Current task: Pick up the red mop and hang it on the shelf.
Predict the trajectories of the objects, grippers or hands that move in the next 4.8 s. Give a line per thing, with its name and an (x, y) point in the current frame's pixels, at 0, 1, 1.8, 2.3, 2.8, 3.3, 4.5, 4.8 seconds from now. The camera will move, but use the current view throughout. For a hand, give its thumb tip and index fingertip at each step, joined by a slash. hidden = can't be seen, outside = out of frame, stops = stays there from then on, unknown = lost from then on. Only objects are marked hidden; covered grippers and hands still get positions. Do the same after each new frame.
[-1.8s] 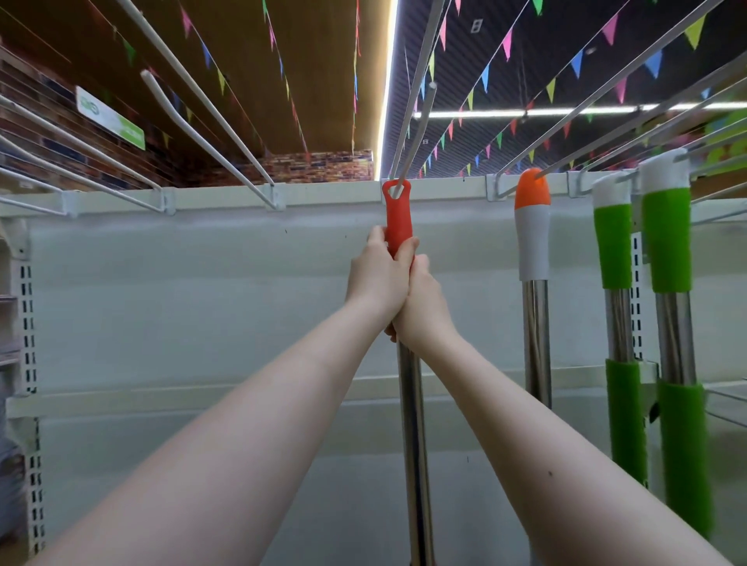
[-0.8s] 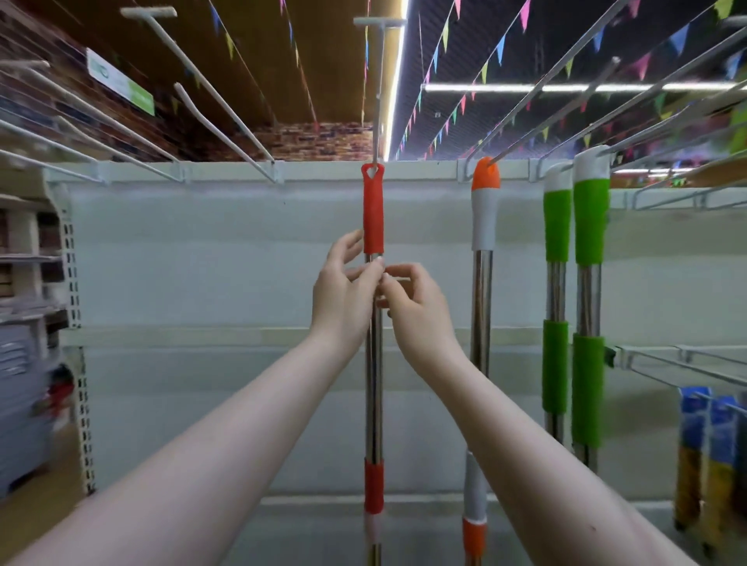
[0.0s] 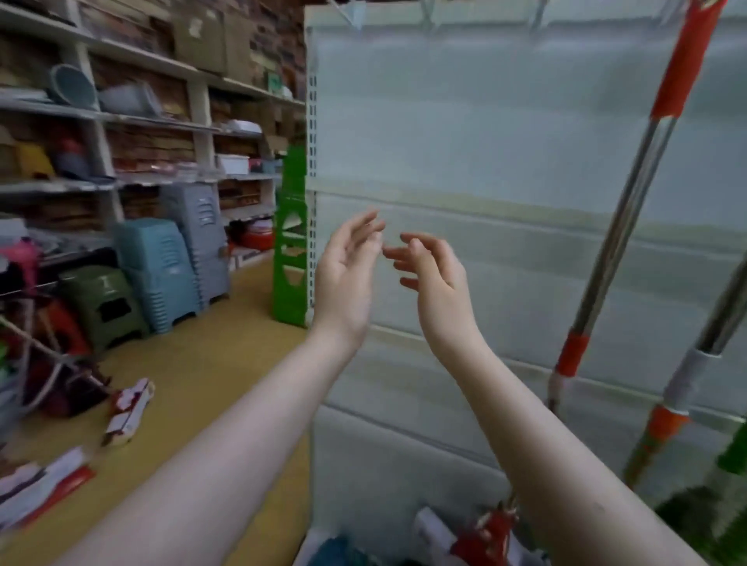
left hand: (381, 229)/(385, 205) outside/(8, 408) outside outside outside outside outside outside
right hand: (416, 238)/(401, 234) (51, 403)/(46, 406) outside outside outside outside outside outside

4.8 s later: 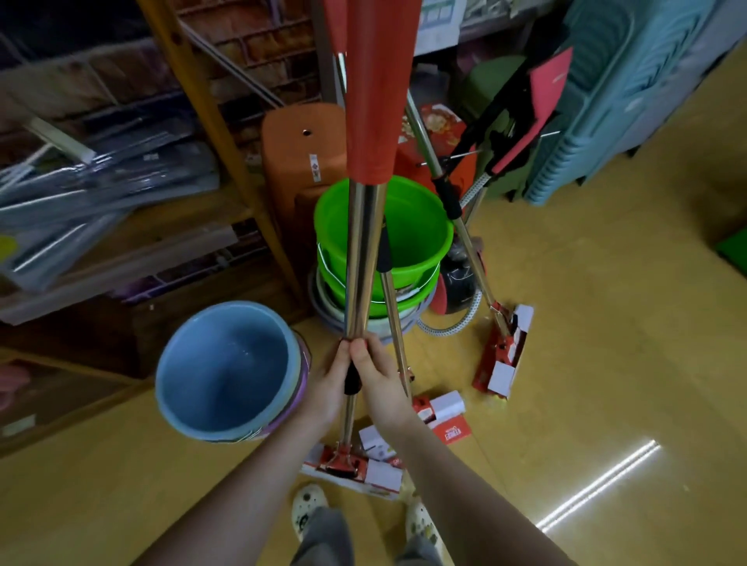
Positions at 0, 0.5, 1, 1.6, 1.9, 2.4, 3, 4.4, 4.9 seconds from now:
red sponge mop with ribbed black grip: (354, 356) (360, 365) (395, 423) outside hidden hidden hidden hidden hidden
left hand: (355, 332)/(370, 334) (362, 377)/(386, 363) outside unknown
right hand: (345, 342)/(335, 346) (366, 390)/(355, 396) outside unknown

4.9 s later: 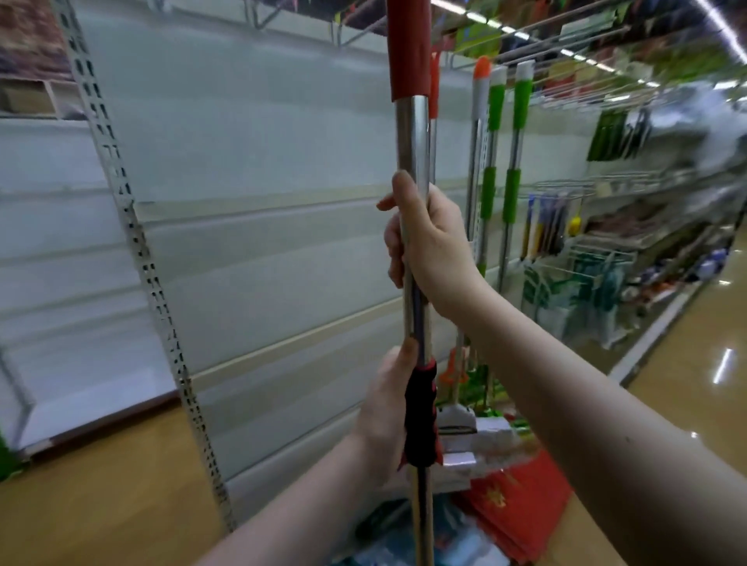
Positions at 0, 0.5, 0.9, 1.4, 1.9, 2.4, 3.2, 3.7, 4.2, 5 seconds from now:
red sponge mop with ribbed black grip: (420, 373) (468, 296) (509, 260) (512, 226) (501, 206) (484, 188) (464, 169) (455, 161) (450, 159) (453, 155)
left hand: (430, 338)/(430, 379) (449, 277)/(466, 292) (494, 247)/(514, 274) (497, 245)/(518, 270) (469, 141)/(488, 166) (496, 74)/(489, 96) (484, 52)/(461, 32) (485, 44)/(458, 9) (468, 36)/(452, 7) (472, 11)/outside
right hand: (393, 172)/(381, 202) (455, 146)/(447, 186) (492, 149)/(486, 186) (499, 89)/(487, 112) (495, 92)/(490, 126) (474, 93)/(456, 114) (456, 88)/(452, 101) (448, 74)/(441, 85) (445, 70)/(436, 82) (446, 68)/(435, 84)

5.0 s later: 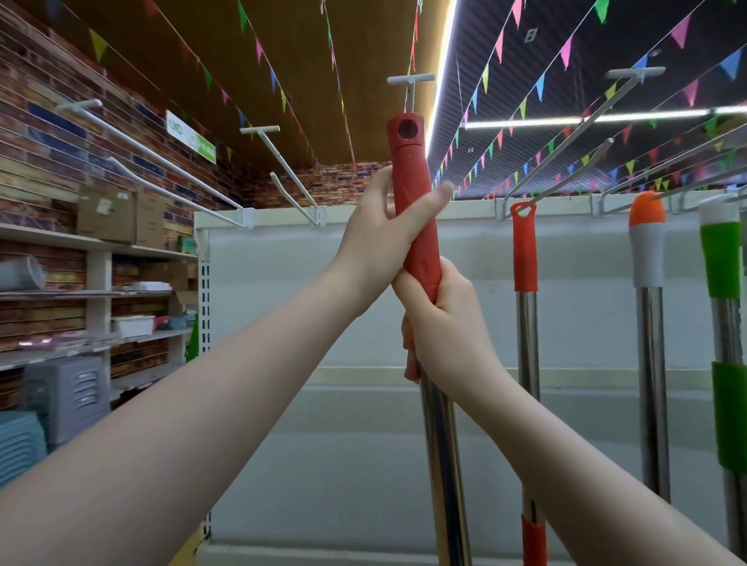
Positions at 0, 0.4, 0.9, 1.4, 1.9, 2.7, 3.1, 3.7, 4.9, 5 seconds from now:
red sponge mop with ribbed black grip: (434, 385) (431, 396) (432, 395) (427, 386) (429, 390) (418, 375) (414, 391) (413, 446) hidden hidden
left hand: (446, 177)/(431, 165) (425, 168)/(418, 144) (425, 146)/(415, 122) (418, 156)/(413, 139) (426, 188)/(418, 166) (418, 225)/(406, 203) (412, 255)/(402, 228) (403, 368)/(392, 328) outside outside
right hand: (395, 259)/(397, 277) (393, 276)/(400, 293) (392, 263)/(398, 281) (389, 260)/(394, 275) (394, 280)/(398, 294) (394, 290)/(397, 293) (394, 300)/(399, 307) (406, 386)/(406, 385) outside outside

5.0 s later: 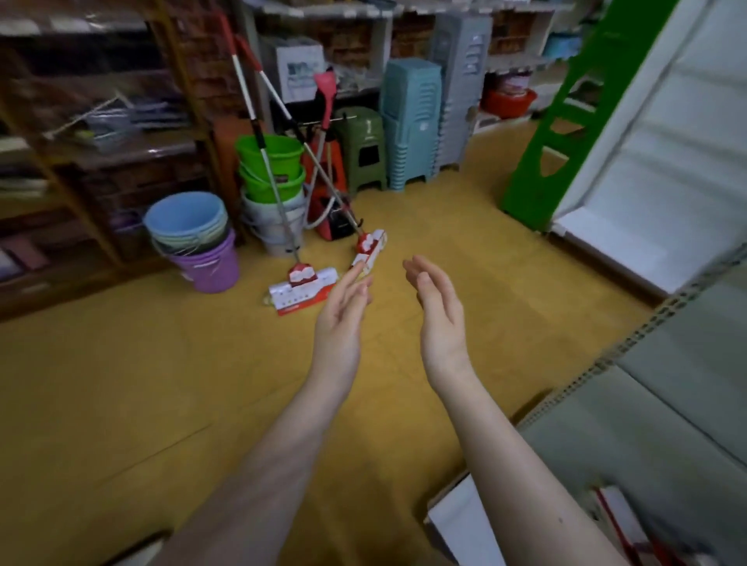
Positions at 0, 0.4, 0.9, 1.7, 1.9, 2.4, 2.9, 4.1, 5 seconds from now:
red sponge mop with smooth black grip: (266, 161) (266, 161) (266, 161) (266, 161) (266, 161) (266, 161) (266, 161) (273, 164) (272, 120)
left hand: (367, 282)/(371, 257) (324, 224)/(329, 212) (296, 164)/(300, 152) (233, 106)/(238, 104) (237, 96)/(242, 99) (247, 85)/(248, 95) (244, 107)/(244, 108) (260, 101)/(265, 112) (258, 40)/(266, 53)
right hand: (419, 274)/(409, 257) (363, 213)/(353, 207) (322, 157)/(314, 156) (259, 112)/(254, 113) (261, 104)/(256, 106) (264, 89)/(260, 92) (260, 109)/(255, 108) (258, 113)/(258, 119) (261, 59)/(255, 63)

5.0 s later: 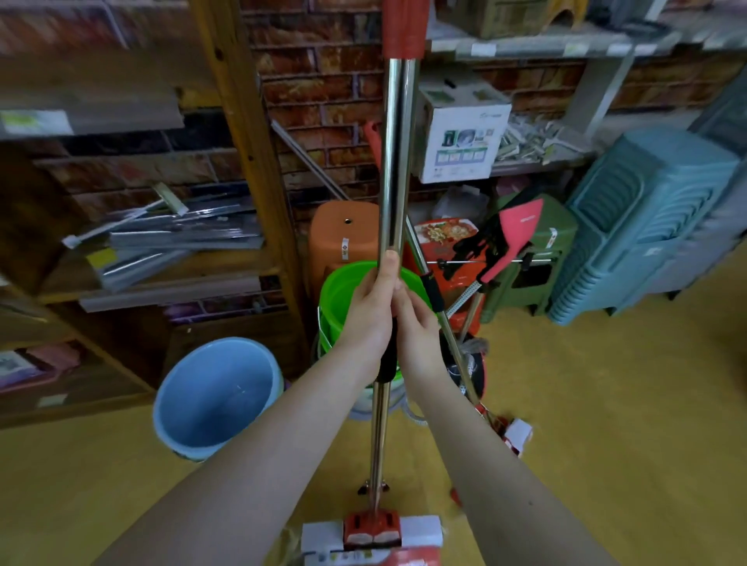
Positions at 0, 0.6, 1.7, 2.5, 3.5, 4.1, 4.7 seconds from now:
red sponge mop with smooth black grip: (388, 333) (430, 461) hidden hidden hidden hidden hidden
left hand: (396, 245)/(410, 262) (484, 420)/(507, 455) unknown
right hand: (390, 284)/(372, 284) (424, 454)/(400, 426) unknown

